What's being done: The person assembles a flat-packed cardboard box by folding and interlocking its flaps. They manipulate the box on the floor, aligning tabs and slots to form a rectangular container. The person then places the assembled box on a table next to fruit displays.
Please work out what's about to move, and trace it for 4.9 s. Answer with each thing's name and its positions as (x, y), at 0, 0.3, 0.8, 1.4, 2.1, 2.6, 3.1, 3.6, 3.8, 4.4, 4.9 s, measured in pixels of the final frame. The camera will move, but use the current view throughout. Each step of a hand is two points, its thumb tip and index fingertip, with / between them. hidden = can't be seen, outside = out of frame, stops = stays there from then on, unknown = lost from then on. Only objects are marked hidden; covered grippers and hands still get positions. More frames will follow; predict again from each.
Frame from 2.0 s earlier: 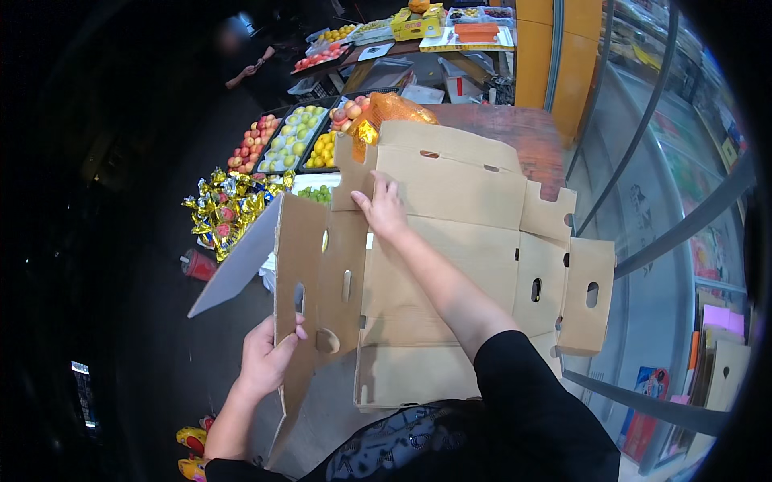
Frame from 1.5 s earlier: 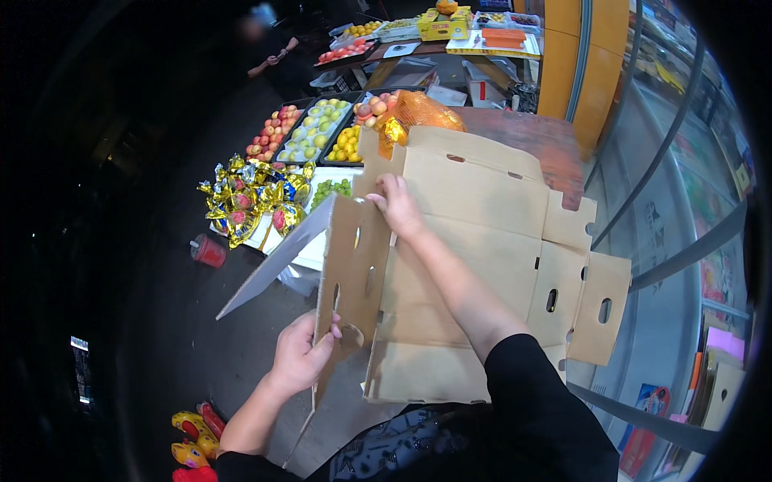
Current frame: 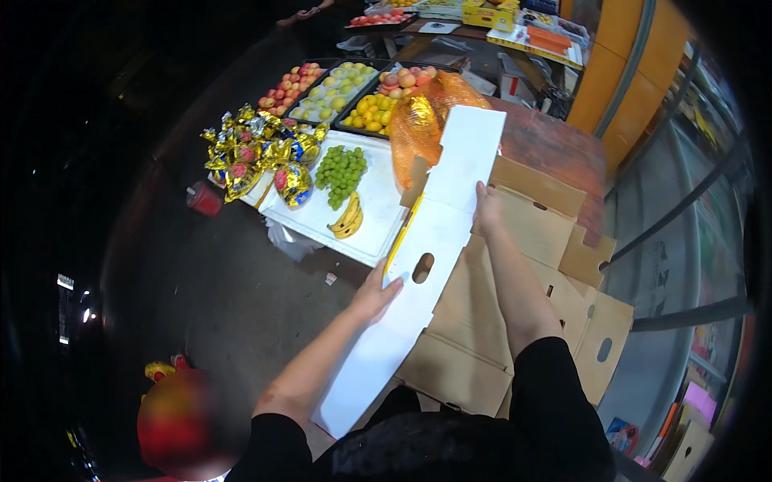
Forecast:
yellow printed cardboard fruit box: (476, 289) (486, 287) (490, 298) (474, 292) (474, 299) (453, 324) (486, 333) (514, 303) (515, 292) (494, 280) (487, 284)
left hand: (402, 283)/(382, 258) (422, 297)/(395, 262) (426, 298)/(403, 264) (401, 260)/(404, 223) (336, 243)/(341, 233) (235, 286)/(251, 281) (302, 272)/(316, 251) (422, 227)/(432, 212) (419, 223)/(425, 210) (422, 219)/(428, 214) (431, 219)/(436, 215)
right hand: (479, 182)/(473, 188) (476, 210)/(479, 215) (473, 221)/(477, 220) (502, 279)/(514, 261) (591, 387)/(592, 387) (576, 402)/(575, 398) (558, 401)/(568, 398) (578, 368)/(571, 368) (591, 357)/(592, 347) (561, 318)/(569, 306) (556, 315)/(570, 304)

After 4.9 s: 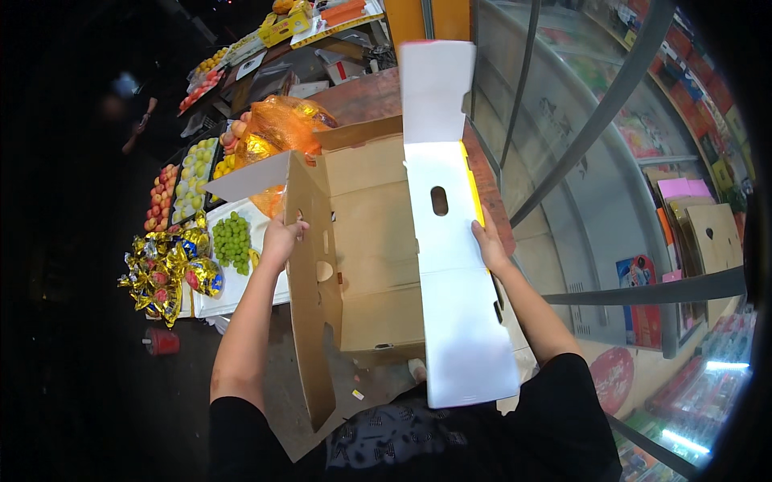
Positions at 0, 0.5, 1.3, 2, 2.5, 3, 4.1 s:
yellow printed cardboard fruit box: (388, 241) (404, 229) (425, 224) (419, 215) (423, 215) (423, 238) (426, 240)
left hand: (302, 223)/(304, 218) (333, 183)/(334, 165) (350, 172)/(352, 155) (349, 175)/(349, 160) (448, 278)/(446, 260) (486, 326)/(498, 292) (475, 324)/(486, 288)
right hand: (473, 222)/(482, 205) (488, 264)/(502, 252) (534, 230)/(529, 209) (512, 211)/(502, 202) (530, 216)/(521, 210) (568, 235)/(570, 219) (526, 177)/(524, 186)

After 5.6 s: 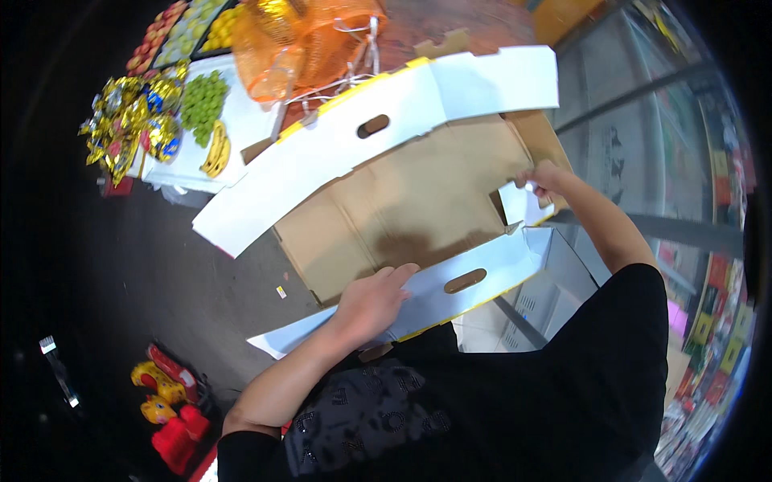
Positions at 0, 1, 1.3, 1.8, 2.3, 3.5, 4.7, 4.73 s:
yellow printed cardboard fruit box: (410, 199) (416, 195) (423, 222) (411, 215) (408, 218) outside (373, 272) (379, 270)
left hand: (405, 292)/(412, 269) (411, 263)/(409, 236) (437, 355)/(454, 341) (446, 375)/(455, 367) (441, 377)/(451, 368) unknown
right hand: (517, 182)/(528, 185) (610, 213)/(643, 192) (545, 270)/(534, 265) (516, 272)/(502, 262) (493, 288)/(479, 278) (531, 261)/(521, 202) (542, 110)/(571, 80) (544, 106)/(573, 80)

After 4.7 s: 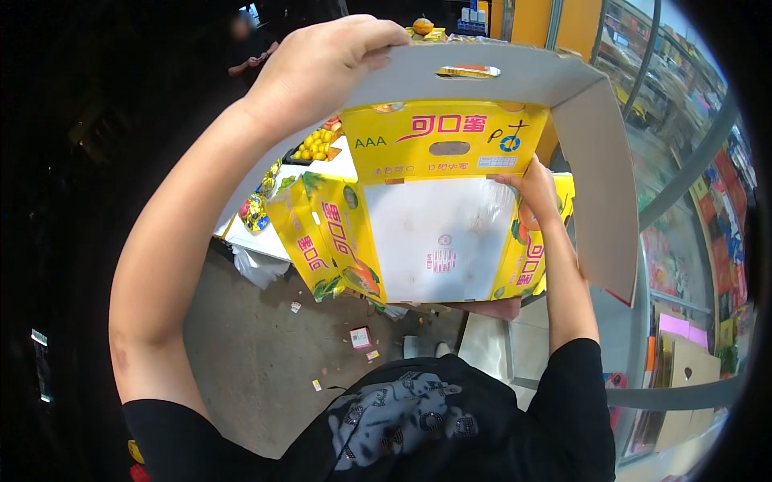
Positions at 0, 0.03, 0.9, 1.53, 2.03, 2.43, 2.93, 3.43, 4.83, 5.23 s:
yellow printed cardboard fruit box: (434, 223) (436, 222) (431, 220) (420, 230) (434, 226) (405, 225) (408, 220) (406, 222) (429, 308) (459, 319)
left hand: (380, 58)/(394, 46) (383, 61)/(398, 50) (391, 279)/(418, 268) (388, 326)/(403, 316) (417, 323)/(428, 315) (433, 326)/(443, 315) (399, 292)/(383, 281) (388, 264)/(364, 250) (381, 344)/(391, 339) (391, 356)/(399, 348)
right hand: (500, 178)/(513, 161) (501, 176)/(514, 160) (457, 307)/(455, 282) (547, 208)/(529, 211) (529, 243)/(539, 207) (456, 205)/(445, 176) (454, 203)/(448, 186) (448, 214)/(457, 199) (537, 359)/(538, 331) (509, 419)/(553, 399)

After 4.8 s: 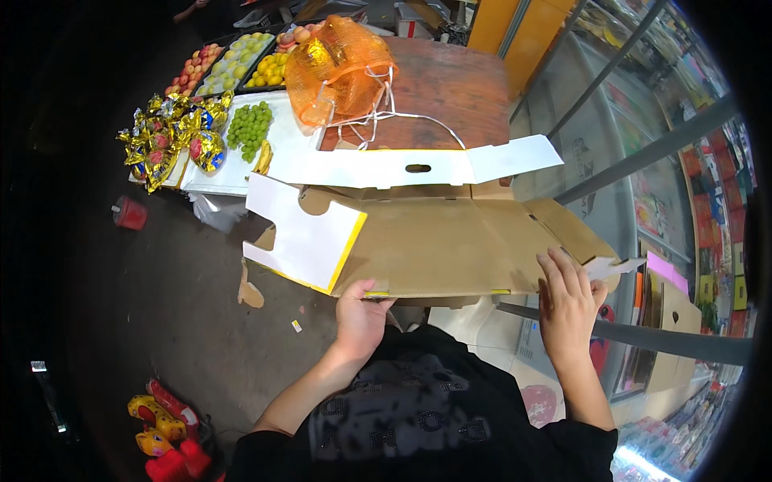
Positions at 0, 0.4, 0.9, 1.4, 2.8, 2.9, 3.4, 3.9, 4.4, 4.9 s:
yellow printed cardboard fruit box: (422, 235) (449, 244) (441, 248) (431, 257) (396, 260) (404, 252) (384, 263) (382, 262) (398, 261) (406, 259)
left hand: (369, 281)/(379, 273) (379, 292)/(386, 281) (373, 300)/(378, 294) (353, 306)/(364, 297) (310, 319)/(328, 302) (308, 318)/(324, 303) (322, 309)/(337, 296) (328, 338)/(302, 323) (311, 323)/(301, 323) (307, 316)/(264, 309)
right hand: (546, 290)/(548, 260) (513, 353)/(555, 331) (537, 296)/(557, 307) (555, 304)/(546, 306) (520, 281)/(536, 262) (534, 274)/(549, 266) (472, 308)/(475, 275) (440, 303)/(427, 279) (436, 299)/(425, 277) (434, 308)/(423, 285)

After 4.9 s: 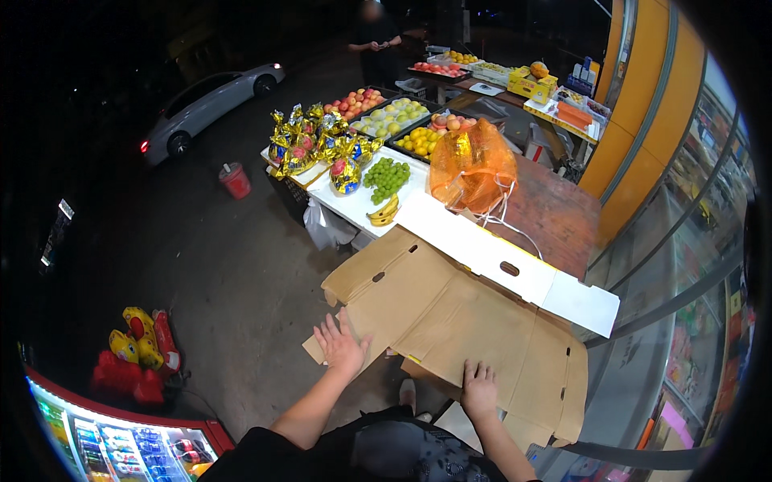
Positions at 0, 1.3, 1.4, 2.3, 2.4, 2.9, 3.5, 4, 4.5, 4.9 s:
yellow printed cardboard fruit box: (470, 331) (471, 334) (473, 334) (473, 336) (474, 336) (472, 332) (475, 332) (465, 338) (458, 329) (452, 342)
left hand: (369, 336)/(339, 310) (395, 334)/(359, 345) (401, 333)/(363, 347) (394, 339)/(376, 346) (396, 340)/(374, 349) (393, 343)/(395, 345) (420, 355)/(426, 358) (419, 359)/(429, 363) (409, 385)/(416, 383) (396, 398)/(402, 390)
right hand: (470, 384)/(471, 360) (466, 388)/(467, 366) (468, 389)/(468, 366) (457, 394)/(459, 372) (457, 393)/(461, 372) (455, 393)/(460, 371) (462, 395)/(466, 372) (517, 326)/(530, 310) (510, 309)/(516, 304) (537, 325)/(537, 318)

